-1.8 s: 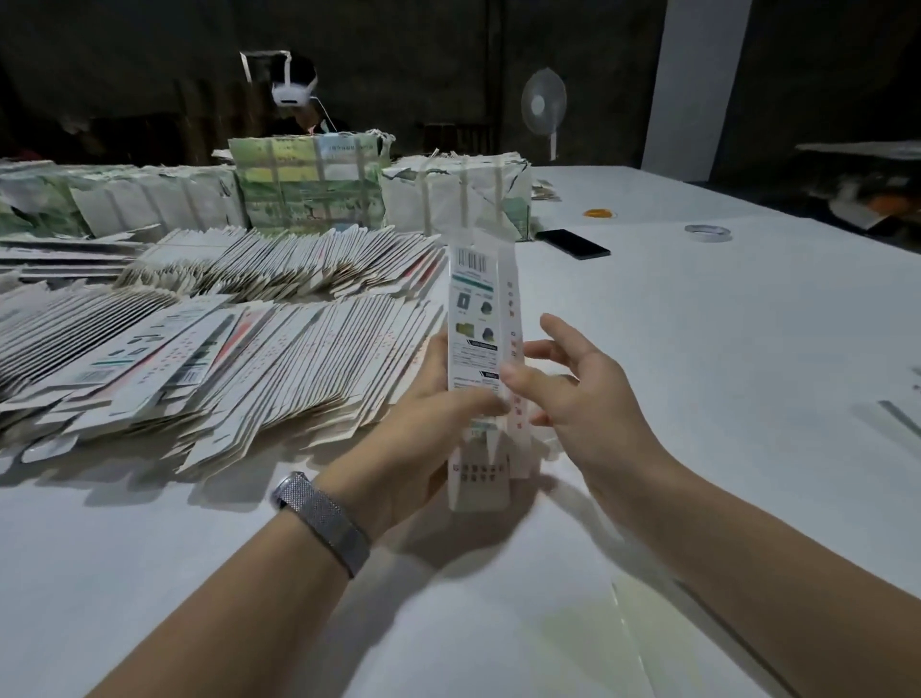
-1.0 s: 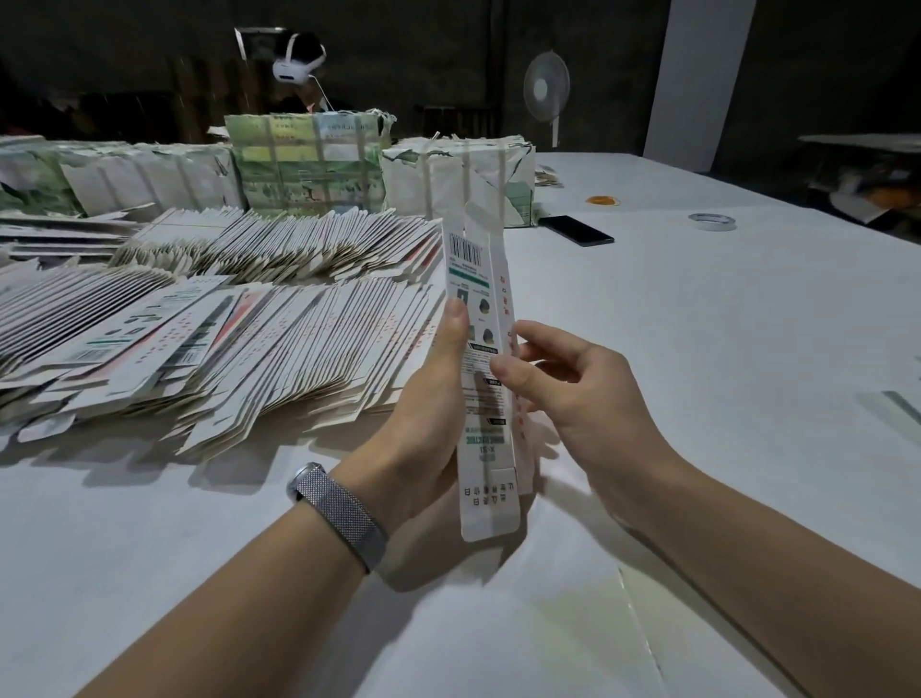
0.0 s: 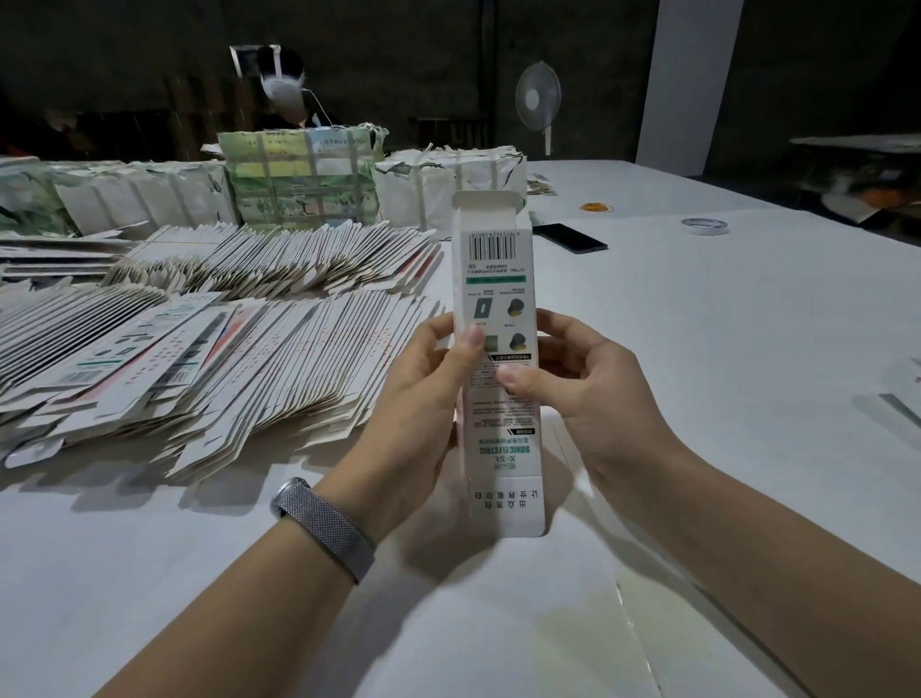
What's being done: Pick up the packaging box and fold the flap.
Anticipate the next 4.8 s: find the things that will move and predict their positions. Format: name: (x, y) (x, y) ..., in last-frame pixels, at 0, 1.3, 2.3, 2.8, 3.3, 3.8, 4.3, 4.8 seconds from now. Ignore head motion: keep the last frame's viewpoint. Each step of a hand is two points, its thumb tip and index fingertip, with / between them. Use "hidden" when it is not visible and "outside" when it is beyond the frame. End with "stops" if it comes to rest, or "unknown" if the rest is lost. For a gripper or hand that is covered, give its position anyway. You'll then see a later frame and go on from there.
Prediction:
white printed toothbrush carton: (498, 371) (533, 442) (527, 466) (558, 474) (559, 486) (574, 500) (569, 503) (568, 507)
left hand: (479, 330)/(490, 325) (498, 351)/(487, 309) (486, 369)/(506, 323) (516, 370)/(509, 331) (514, 368)/(510, 336) (530, 382)/(528, 345) (532, 384)/(541, 357) (535, 388)/(550, 345)
right hand: (498, 371)/(509, 316) (523, 354)/(517, 289) (526, 368)/(524, 320) (542, 361)/(557, 285) (538, 368)/(531, 356) (551, 333)/(549, 330) (546, 347)/(527, 351) (546, 339)/(542, 353)

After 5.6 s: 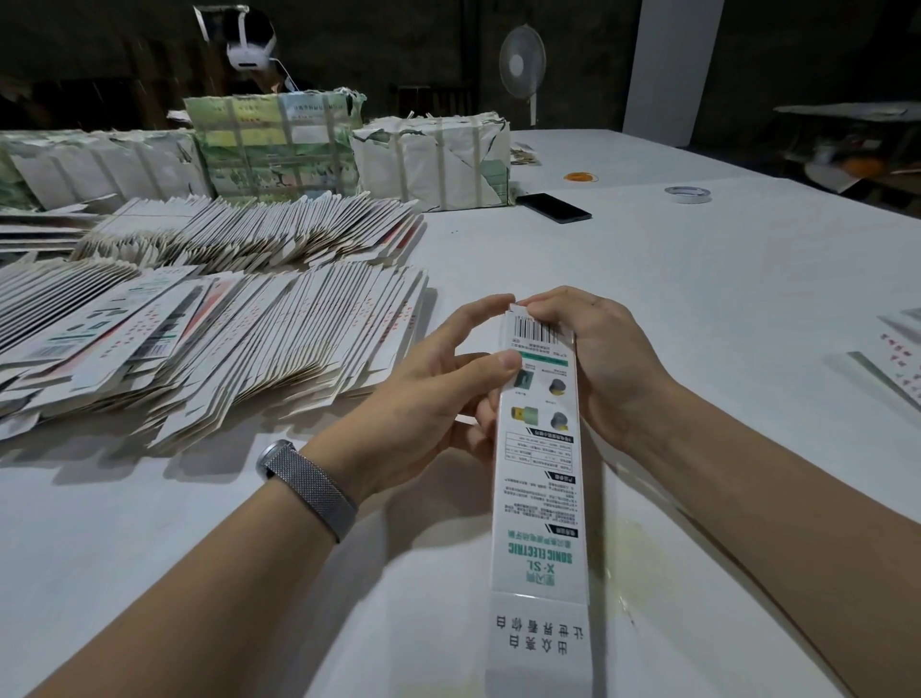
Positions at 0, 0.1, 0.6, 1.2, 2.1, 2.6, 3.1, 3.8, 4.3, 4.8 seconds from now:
white printed toothbrush carton: (540, 472) (541, 475) (524, 436) (516, 446) (530, 395) (651, 332) outside outside hidden hidden
left hand: (519, 361)/(526, 305) (519, 360)/(527, 309) (489, 334)/(487, 290) (489, 337)/(498, 297) (473, 310)/(448, 276) (439, 315)/(434, 260) unknown
right hand: (529, 309)/(520, 321) (529, 305)/(520, 324) (516, 305)/(517, 273) (509, 317)/(522, 297) (467, 336)/(470, 301) (569, 325)/(559, 290) outside (518, 310)/(505, 308) (409, 334)/(393, 338) (426, 331)/(404, 333)

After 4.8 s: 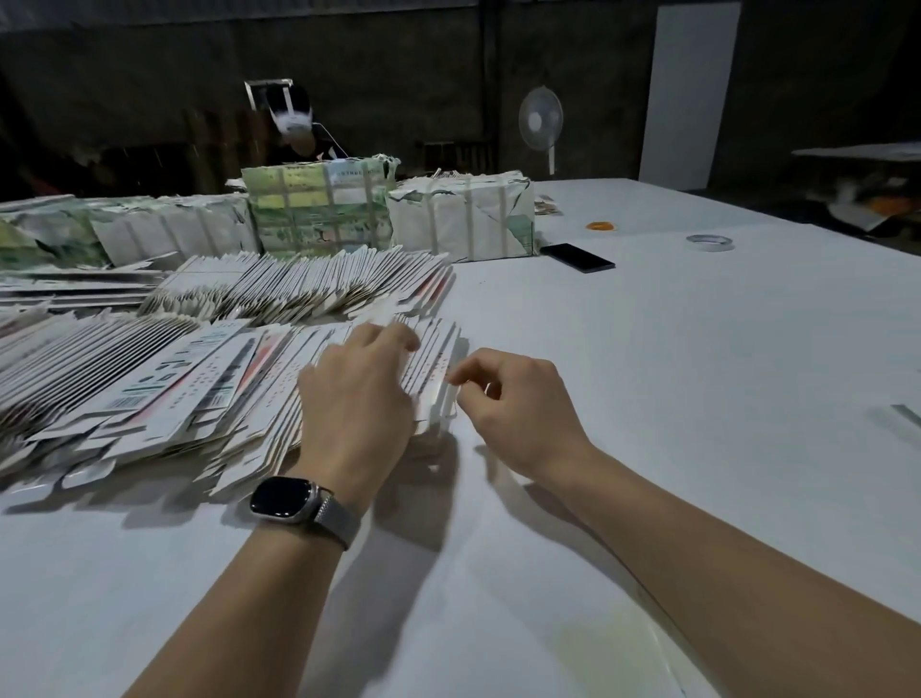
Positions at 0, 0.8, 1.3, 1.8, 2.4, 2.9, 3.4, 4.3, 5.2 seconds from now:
white printed toothbrush carton: hidden (528, 431) (530, 433) (529, 428) (537, 424) (535, 429) (531, 438) (553, 474) (578, 496)
left hand: (374, 381)/(412, 333) (484, 379)/(481, 332) (510, 359)/(532, 338) (505, 361)/(507, 317) (518, 367)/(492, 313) (508, 360)/(532, 353) (498, 359)/(482, 313) (515, 387)/(521, 340) (536, 405)/(527, 344)
right hand: (466, 386)/(444, 387) (525, 396)/(544, 323) (512, 382)/(533, 336) (517, 386)/(520, 332) (549, 358)/(533, 331) (551, 362)/(531, 339) (543, 367)/(525, 344) (562, 374)/(533, 341) (561, 376)/(543, 335)

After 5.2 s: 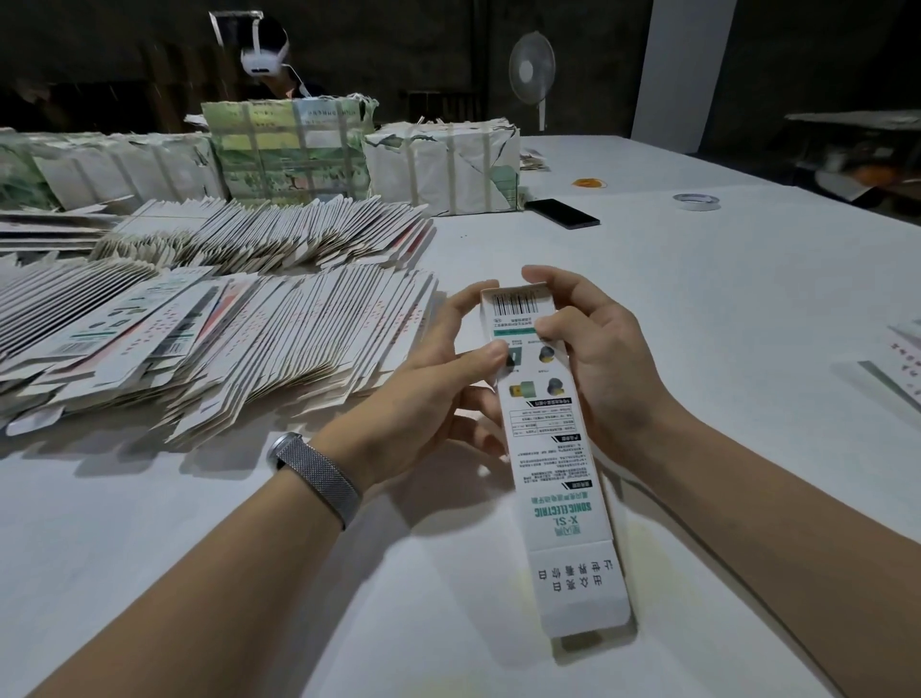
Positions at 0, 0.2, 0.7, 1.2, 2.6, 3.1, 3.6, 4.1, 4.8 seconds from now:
white printed toothbrush carton: (547, 443) (542, 441) (556, 458) (560, 466) (549, 479) (540, 448) (534, 437) (527, 410) (695, 342)
left hand: (508, 352)/(501, 291) (504, 350)/(508, 297) (522, 357)/(530, 307) (522, 360)/(536, 305) (528, 374)/(529, 303) (512, 347)/(505, 294) (504, 343)/(503, 288) (488, 319)/(472, 286) (451, 313)/(449, 259)
right hand: (536, 325)/(518, 281) (535, 325)/(520, 289) (542, 296)/(544, 305) (538, 309)/(534, 315) (539, 302)/(549, 326) (544, 288)/(533, 282) (524, 303)/(531, 285) (495, 319)/(515, 289) (604, 326)/(607, 265)

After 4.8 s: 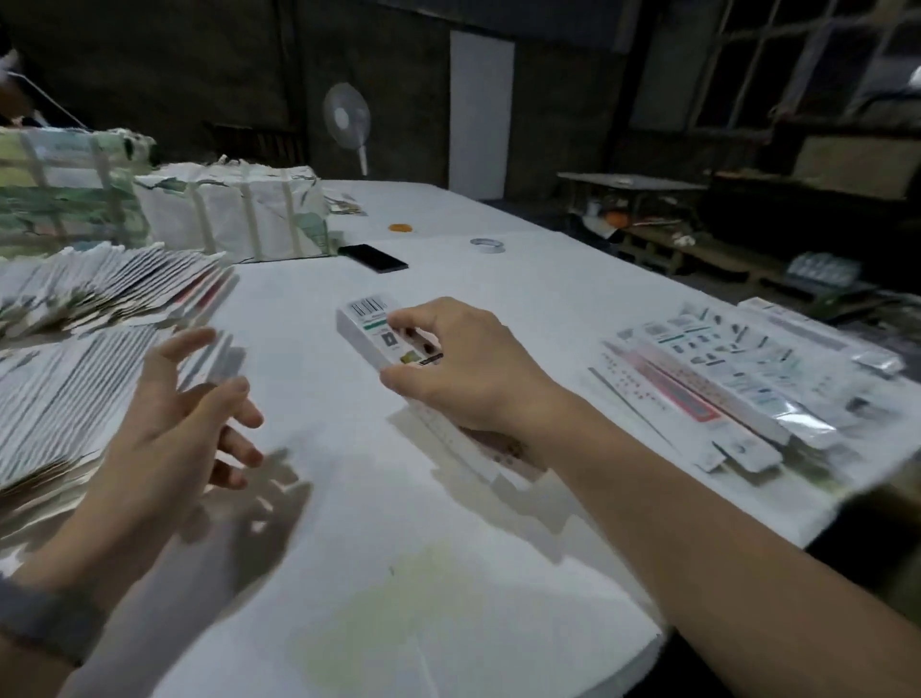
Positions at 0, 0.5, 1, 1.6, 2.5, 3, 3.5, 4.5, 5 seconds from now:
white printed toothbrush carton: (432, 381) (739, 374) (732, 379) hidden hidden hidden hidden hidden hidden
white printed toothbrush carton: hidden hidden hidden hidden hidden (210, 379) (240, 335) (243, 389) (237, 401)
right hand: (384, 370)/(386, 313) (676, 366)/(690, 372) (494, 375)/(481, 354) (256, 401)/(235, 370) (253, 421)/(230, 402) (264, 409)/(241, 386) (281, 371)/(275, 354) (252, 382)/(272, 318) (251, 393)/(262, 348)

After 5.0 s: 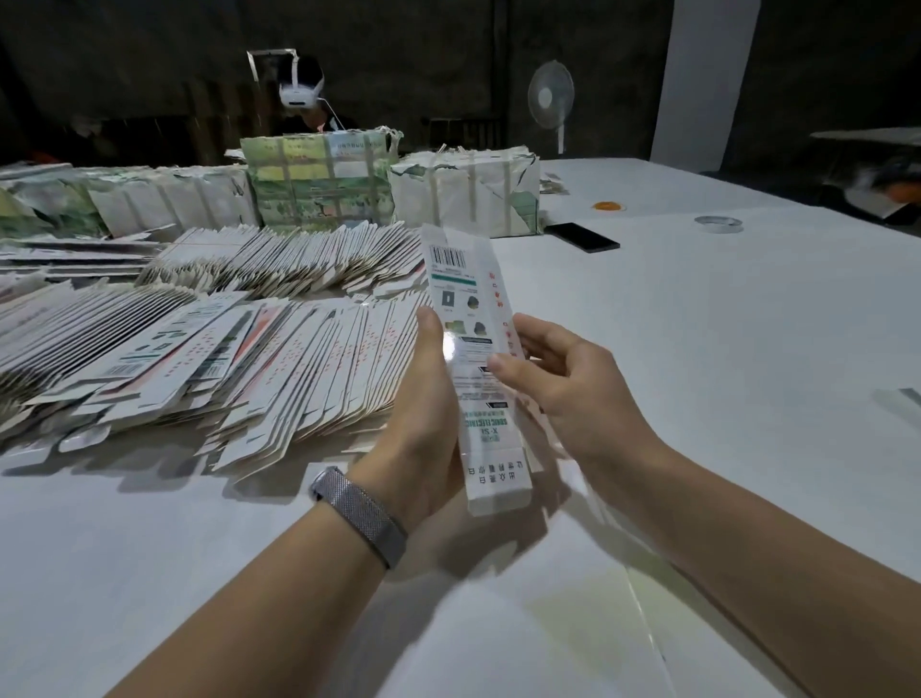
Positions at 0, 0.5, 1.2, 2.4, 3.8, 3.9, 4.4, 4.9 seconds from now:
white printed toothbrush carton: (479, 367) (509, 393) (521, 393) (532, 428) (537, 467) (539, 468) (543, 465) (557, 483)
left hand: (428, 308)/(516, 323) (475, 326)/(538, 343) (491, 328)/(526, 340) (494, 319)/(484, 280) (511, 343)/(521, 308) (511, 343)/(526, 316) (510, 338)/(532, 306) (533, 349)/(558, 330)
right hand: (493, 362)/(501, 321) (509, 360)/(525, 322) (514, 364)/(516, 328) (529, 344)/(548, 277) (550, 347)/(545, 312) (550, 347)/(545, 313) (544, 340)/(532, 309) (561, 318)/(561, 329)

